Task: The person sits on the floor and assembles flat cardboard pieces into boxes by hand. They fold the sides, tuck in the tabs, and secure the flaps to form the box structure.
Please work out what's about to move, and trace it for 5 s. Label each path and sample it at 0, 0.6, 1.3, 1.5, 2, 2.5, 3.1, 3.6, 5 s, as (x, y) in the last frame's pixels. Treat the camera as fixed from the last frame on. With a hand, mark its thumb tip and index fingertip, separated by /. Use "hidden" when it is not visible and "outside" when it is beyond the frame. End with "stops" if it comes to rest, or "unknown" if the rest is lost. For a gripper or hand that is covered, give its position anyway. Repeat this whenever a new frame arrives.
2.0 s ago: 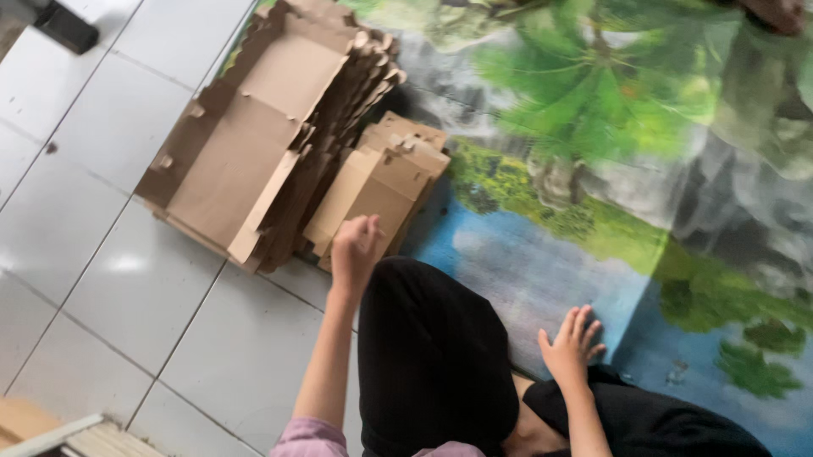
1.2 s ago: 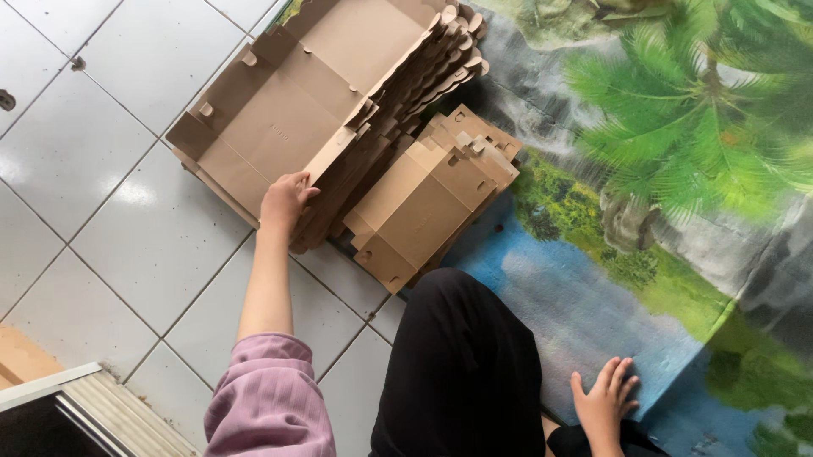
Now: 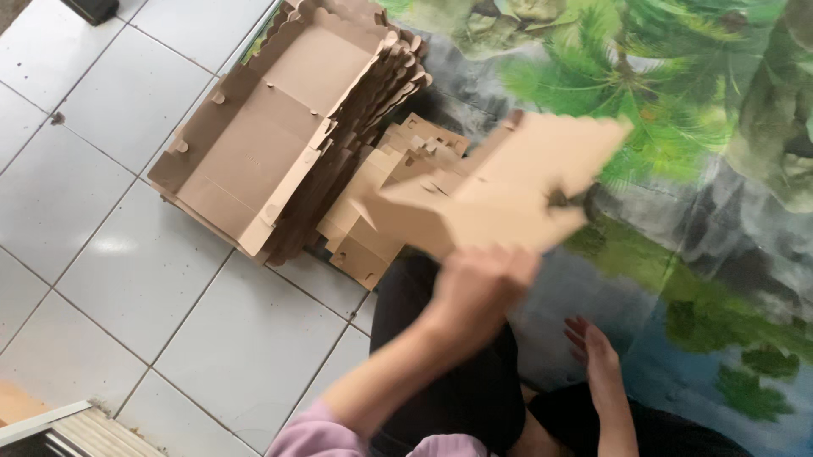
large scalloped cardboard box blank: (502, 188) (566, 257) (607, 243) (612, 243) (616, 244) (630, 248) (704, 255) outside (603, 269)
left hand: (511, 268)/(513, 274) (571, 355)/(574, 349) (498, 275)/(492, 254) (488, 277)/(476, 254) (493, 272)/(482, 259) (514, 275)/(512, 261) (610, 361)/(643, 326) (557, 276)/(615, 247) (465, 255)/(457, 219)
right hand: (592, 322)/(577, 316) (568, 331)/(564, 336) (626, 314)/(636, 310) (635, 327)/(669, 316) (536, 359)/(549, 324) (596, 323)/(606, 310) (666, 260)/(688, 221) outside (700, 360)/(729, 379)

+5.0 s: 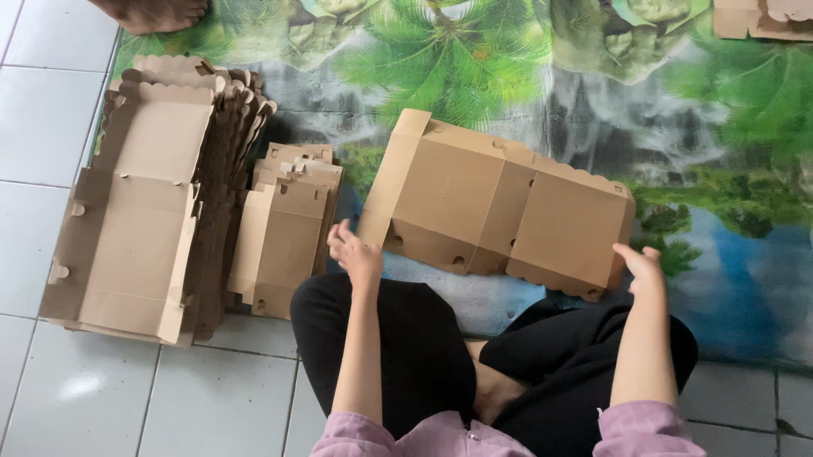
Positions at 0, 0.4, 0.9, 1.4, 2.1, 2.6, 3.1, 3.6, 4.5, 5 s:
large scalloped cardboard box blank: (498, 206) (498, 202) (503, 222) (468, 220) (484, 224) (483, 220) (485, 206) stops
left hand: (369, 251)/(346, 223) (401, 261)/(388, 241) (469, 330)/(469, 266) (444, 261)/(429, 246) (444, 262)/(431, 249) (437, 262)/(417, 239) (475, 285)/(478, 265) (479, 302)/(493, 271) (481, 301)/(503, 274) (482, 298)/(501, 274)
right hand: (612, 245)/(644, 249) (606, 235)/(617, 238) (569, 316)/(573, 312) (506, 276)/(504, 262) (531, 264)/(560, 262) (533, 267)/(550, 246) (525, 262)/(542, 244) (531, 271)/(547, 248) (521, 251)/(511, 217) (513, 274)/(511, 232)

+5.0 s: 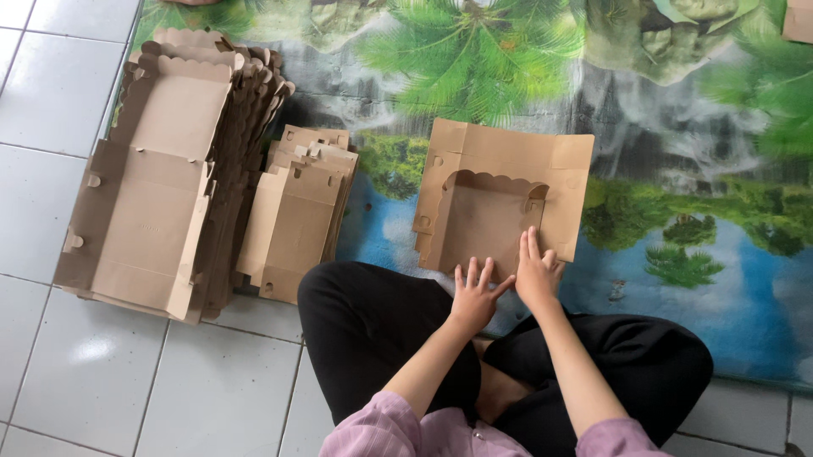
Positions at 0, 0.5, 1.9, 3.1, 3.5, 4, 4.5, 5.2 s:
left hand: (490, 301)/(513, 278) (492, 298)/(513, 278) (489, 300)/(514, 278) (450, 296)/(450, 263) (449, 297)/(450, 268) (445, 294)/(450, 264) (448, 299)/(450, 265) (430, 269)/(429, 254)
right hand: (524, 279)/(526, 236) (527, 308)/(521, 270) (522, 303)/(521, 270) (520, 316)/(520, 278) (468, 290)/(454, 262) (458, 256)/(443, 217) (471, 235)/(453, 196) (481, 307)/(455, 269)

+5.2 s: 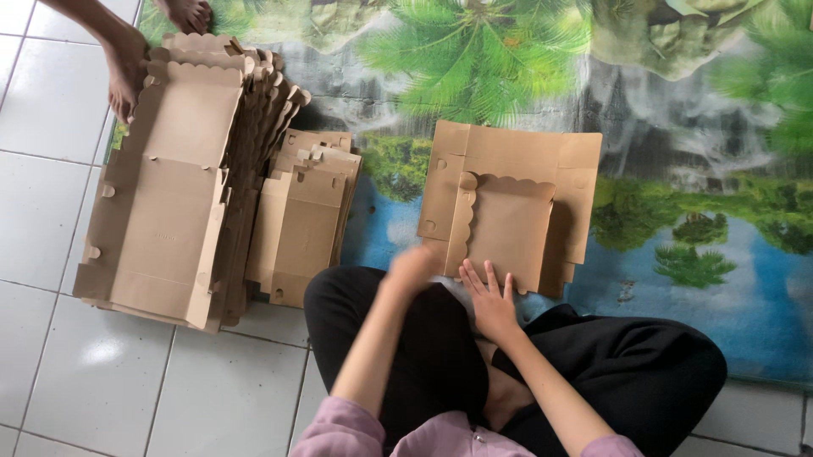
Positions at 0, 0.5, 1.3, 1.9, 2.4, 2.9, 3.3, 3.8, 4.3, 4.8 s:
small flat cardboard blank: (296, 235) (301, 237) (311, 230) (311, 239) (316, 231) stops
left hand: (435, 270)/(433, 254) (268, 223)/(253, 222) (321, 216)/(265, 211) (316, 222)/(266, 217) (438, 294)/(448, 266) (451, 304)/(458, 271) (452, 304)/(456, 272) (457, 313)/(459, 284) (479, 286)/(464, 256) (494, 291)/(465, 256)
right hand: (487, 308)/(460, 270) (488, 311)/(460, 270) (491, 311)/(461, 270) (487, 309)/(461, 268) (478, 290)/(460, 262) (471, 267)/(451, 243) (480, 232)/(458, 197) (483, 276)/(462, 246) (558, 255)/(567, 210) (537, 247)/(538, 203)

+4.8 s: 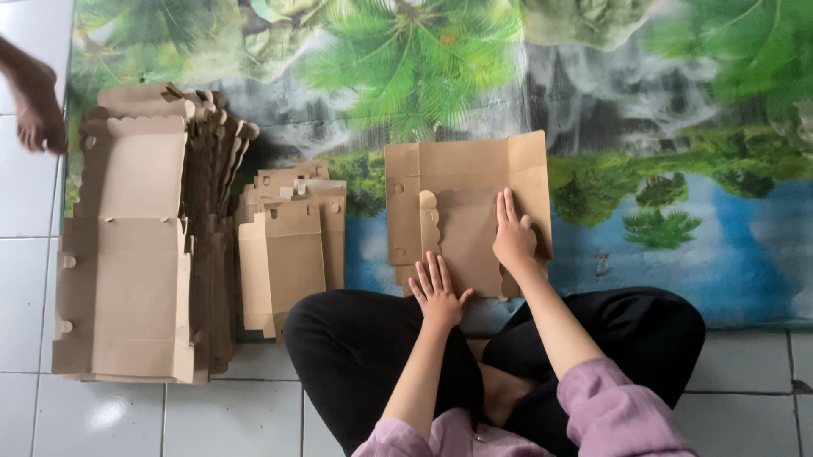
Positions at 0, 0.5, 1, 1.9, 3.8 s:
large scalloped cardboard box blank: (467, 218) (467, 219) (466, 216) (466, 219) (493, 221)
left hand: (473, 292)/(440, 261) (475, 291)/(440, 261) (469, 295)/(437, 258) (471, 286)/(434, 249) (438, 162)/(424, 154)
right hand: (507, 240)/(501, 196) (507, 242)/(499, 202) (499, 242)/(488, 213) (515, 244)/(526, 207) outside

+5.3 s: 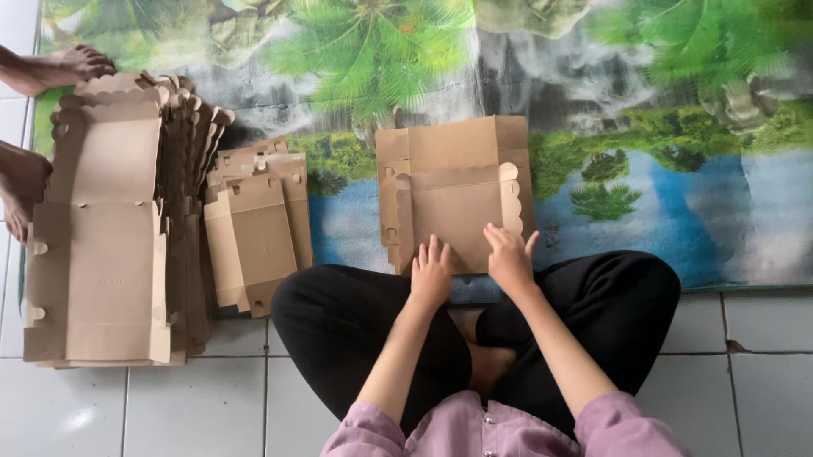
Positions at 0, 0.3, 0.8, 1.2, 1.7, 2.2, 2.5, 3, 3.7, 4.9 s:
large scalloped cardboard box blank: (455, 197) (455, 199) (455, 198) (455, 197) (456, 196) (457, 195) (458, 197) (459, 197) (455, 192) (560, 136)
left hand: (446, 274)/(446, 248) (440, 265)/(436, 235) (422, 254)/(411, 220) (435, 258)/(413, 218) (431, 263)/(419, 225) (426, 274)/(417, 211) (451, 278)/(417, 212) (426, 269)/(419, 209) (437, 273)/(413, 207) (370, 235)/(366, 227)
right hand: (498, 251)/(486, 228) (486, 204)/(477, 172) (492, 206)/(474, 188) (478, 217)/(473, 195) (422, 223)/(432, 193) (448, 234)/(424, 205) (494, 229)/(472, 198) (461, 226)/(468, 193) (464, 217)/(470, 198) (655, 219)/(695, 171)

